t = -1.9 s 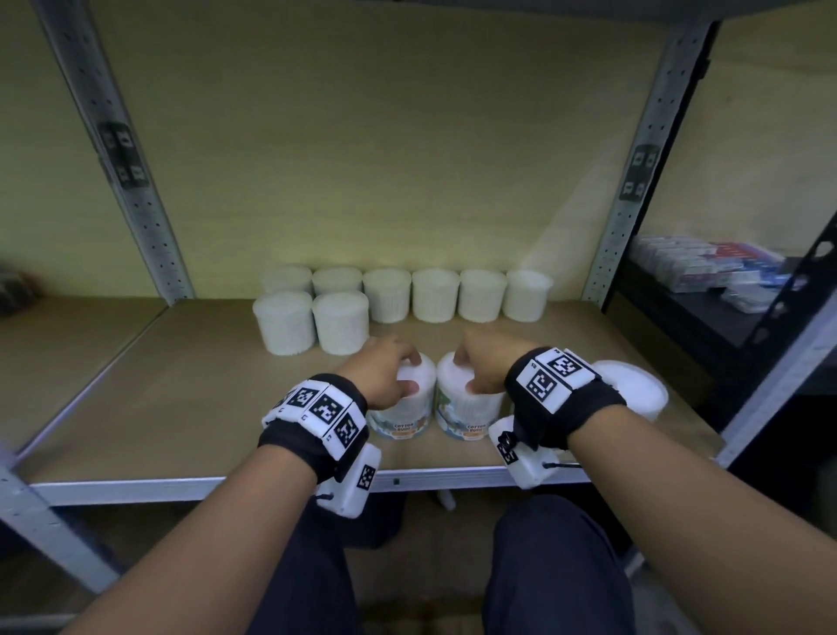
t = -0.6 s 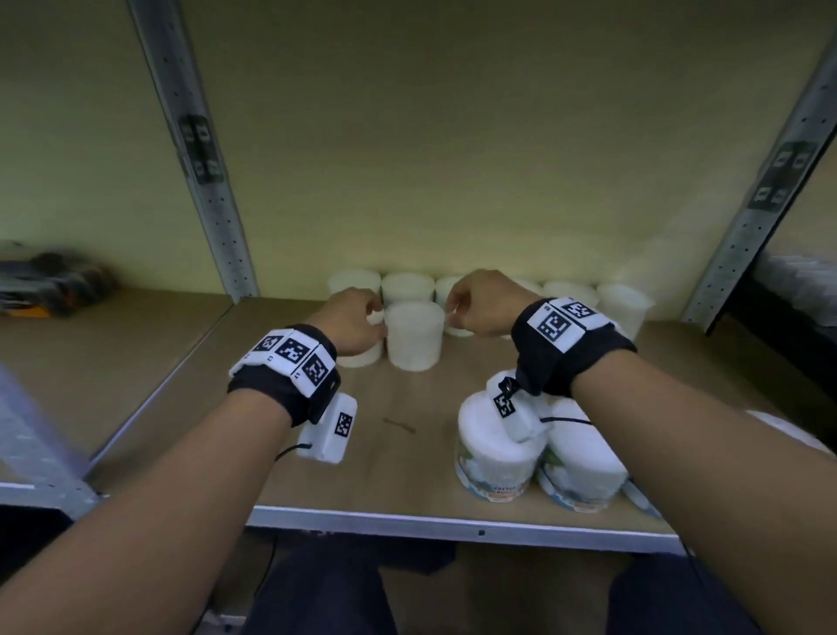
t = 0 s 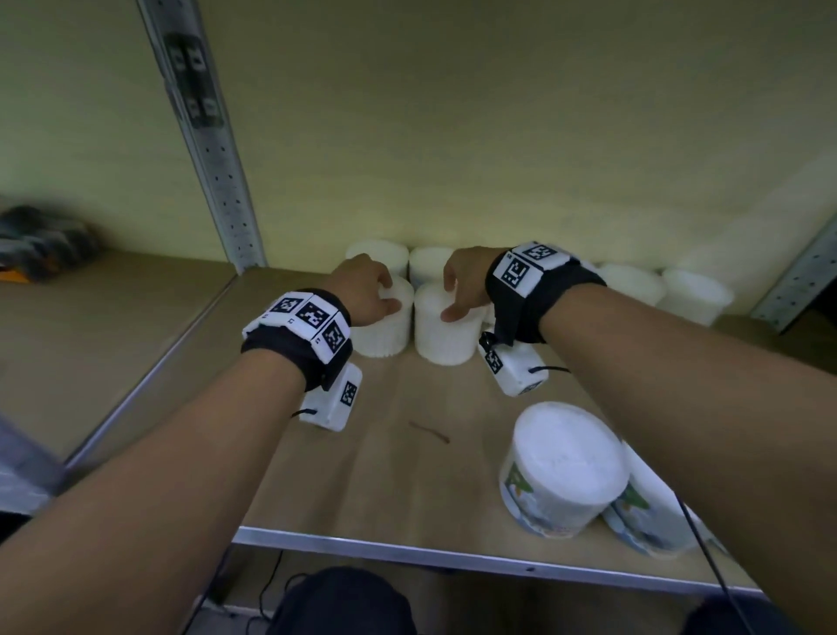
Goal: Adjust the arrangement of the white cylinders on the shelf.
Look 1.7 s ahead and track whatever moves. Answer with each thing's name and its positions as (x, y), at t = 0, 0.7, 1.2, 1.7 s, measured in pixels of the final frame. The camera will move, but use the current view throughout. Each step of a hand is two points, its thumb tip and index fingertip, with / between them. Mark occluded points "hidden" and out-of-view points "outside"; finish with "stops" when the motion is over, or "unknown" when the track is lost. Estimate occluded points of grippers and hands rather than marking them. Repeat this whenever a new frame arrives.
right hand: (434, 311)/(454, 279) (464, 299)/(435, 281) (436, 309)/(451, 284) (447, 297)/(449, 276)

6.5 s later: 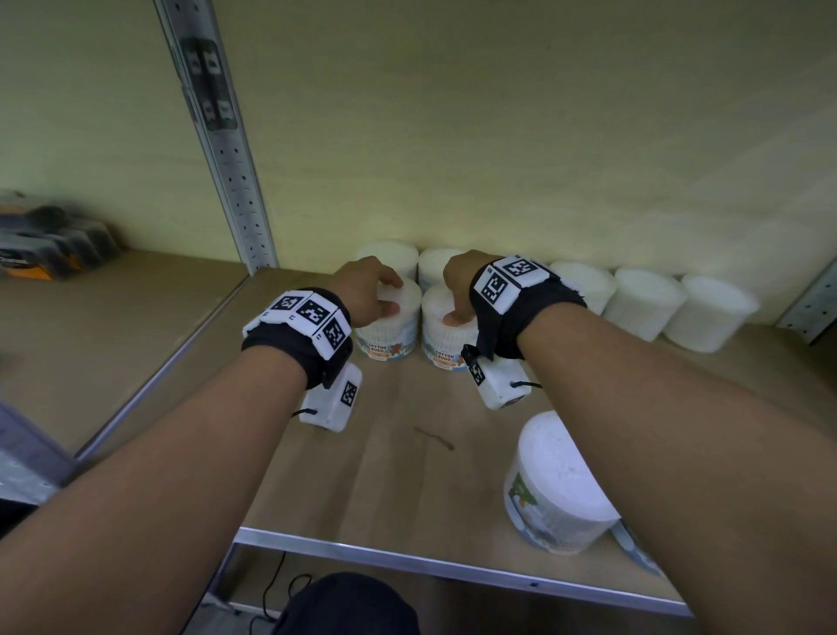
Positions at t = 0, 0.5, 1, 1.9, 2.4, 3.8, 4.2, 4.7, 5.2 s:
white cylindrical tub with label: (388, 325) (390, 324) (369, 359) (352, 472) (355, 477) hidden hidden hidden hidden
white cylindrical tub with label: hidden hidden (433, 369) (452, 484) (458, 489) hidden hidden hidden hidden
left hand: (398, 306)/(397, 279) (399, 307)/(399, 282) (378, 341)/(383, 311) (372, 453)/(376, 408) (376, 458)/(380, 414) (691, 283)/(667, 261) (682, 290)/(649, 280) (677, 294)/(651, 275) (675, 295)/(650, 277)

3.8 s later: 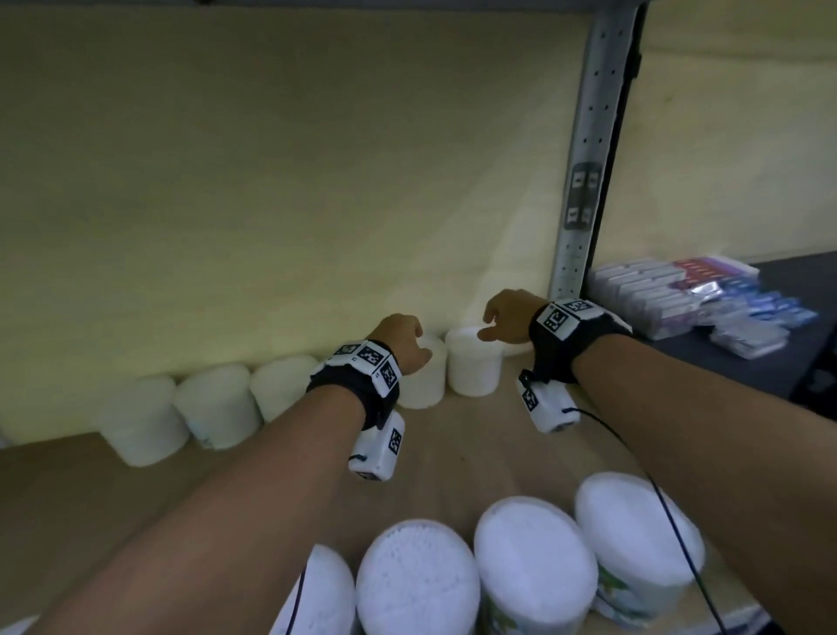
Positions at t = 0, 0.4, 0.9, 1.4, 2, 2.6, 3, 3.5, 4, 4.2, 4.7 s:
left hand: (430, 348)/(416, 330) (435, 353)/(413, 347) stops
right hand: (476, 331)/(491, 317) (465, 348)/(482, 331) (475, 350)/(476, 330) (459, 339)/(478, 326) (477, 343)/(472, 327) (459, 341)/(480, 328) (467, 334)/(468, 322) (472, 345)/(467, 328) (453, 341)/(484, 335) (459, 341)/(477, 328) (469, 346)/(469, 324)

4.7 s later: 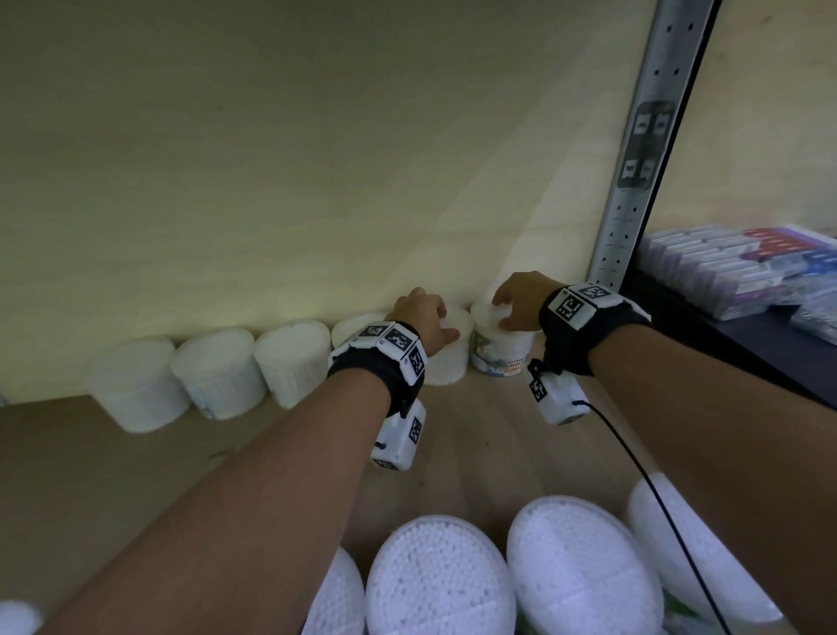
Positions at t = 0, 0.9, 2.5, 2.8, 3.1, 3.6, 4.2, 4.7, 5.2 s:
white cylindrical tub with label: (447, 350) (447, 349) (447, 350) (449, 348) (445, 348) (446, 350) (450, 359) (478, 422) (517, 457)
white cylindrical tub with label: (501, 339) (500, 340) (499, 341) (498, 340) (499, 340) (498, 341) (501, 349) (543, 406) (587, 446)
left hand: (457, 330)/(440, 313) (463, 318)/(435, 303) (443, 308)/(439, 296) (462, 320)/(434, 308) (434, 322)/(443, 300) (460, 324)/(433, 309) (461, 334)/(439, 325) (488, 415)/(471, 378) (519, 464)/(497, 426)
right hand: (497, 319)/(497, 294) (498, 320)/(504, 308) (499, 305)/(502, 304) (499, 318)/(498, 299) (499, 320)/(498, 300) (501, 309)/(503, 306) (500, 327)/(509, 312) (527, 394)/(551, 364) (583, 447)/(591, 405)

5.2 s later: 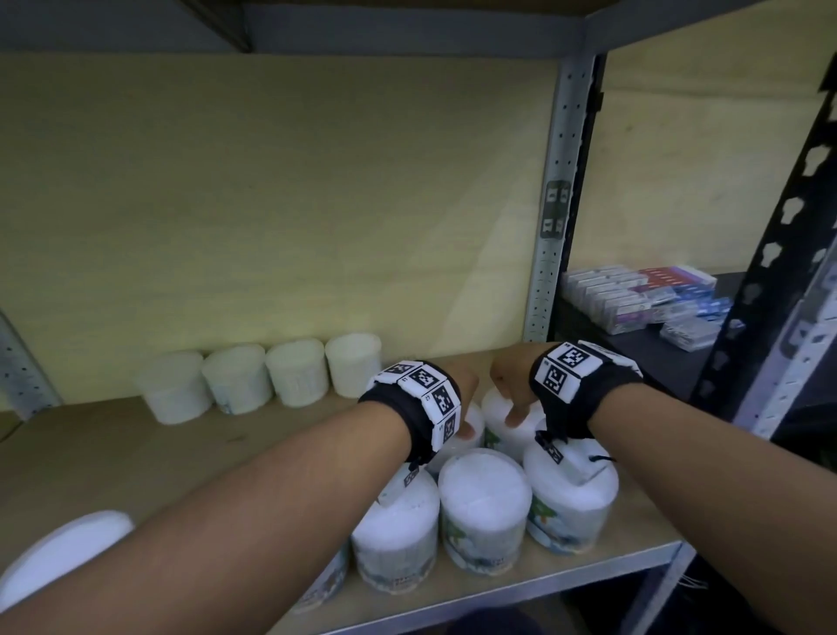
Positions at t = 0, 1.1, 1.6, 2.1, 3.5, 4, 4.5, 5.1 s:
white cylindrical tub with label: (460, 435) (411, 430) stops
left hand: (461, 439)/(445, 410) (312, 367)/(316, 348) (297, 365)/(301, 348) stops
right hand: (505, 424)/(515, 396) (366, 347)/(372, 333) (346, 353)/(359, 334) (350, 352)/(358, 333) (340, 344)/(350, 327) (357, 353)/(351, 334) (338, 351)/(356, 332) (361, 347)/(343, 337)

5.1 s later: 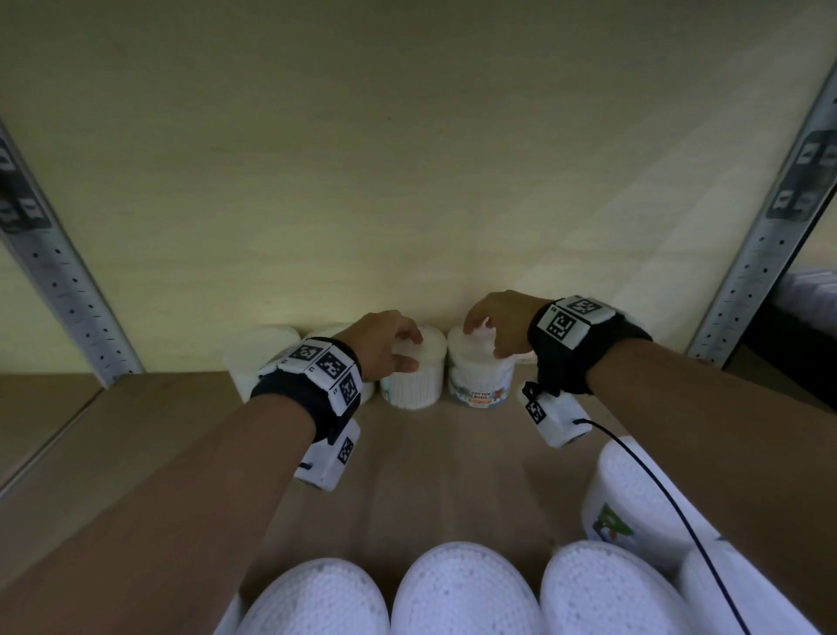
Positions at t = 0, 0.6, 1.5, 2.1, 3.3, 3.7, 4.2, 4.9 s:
white cylindrical tub with label: (412, 371) (412, 371) (413, 370) (415, 371) (414, 372) (414, 372) (413, 371) (419, 423)
white cylindrical tub with label: (480, 368) (480, 368) (480, 368) (481, 368) (482, 368) (480, 368) (482, 368) (497, 413)
left hand: (416, 362)/(420, 338) (398, 363)/(417, 347) (400, 354)/(424, 335) (433, 350)/(415, 332) (398, 350)/(433, 331) (432, 347)/(407, 333) (421, 352)/(421, 328) (436, 409)/(423, 380)
right hand: (495, 346)/(467, 328) (493, 340)/(466, 331) (490, 344)/(467, 332) (491, 342)/(467, 331) (490, 342)/(469, 330) (491, 341)/(468, 329) (491, 339)/(469, 330) (507, 401)/(480, 366)

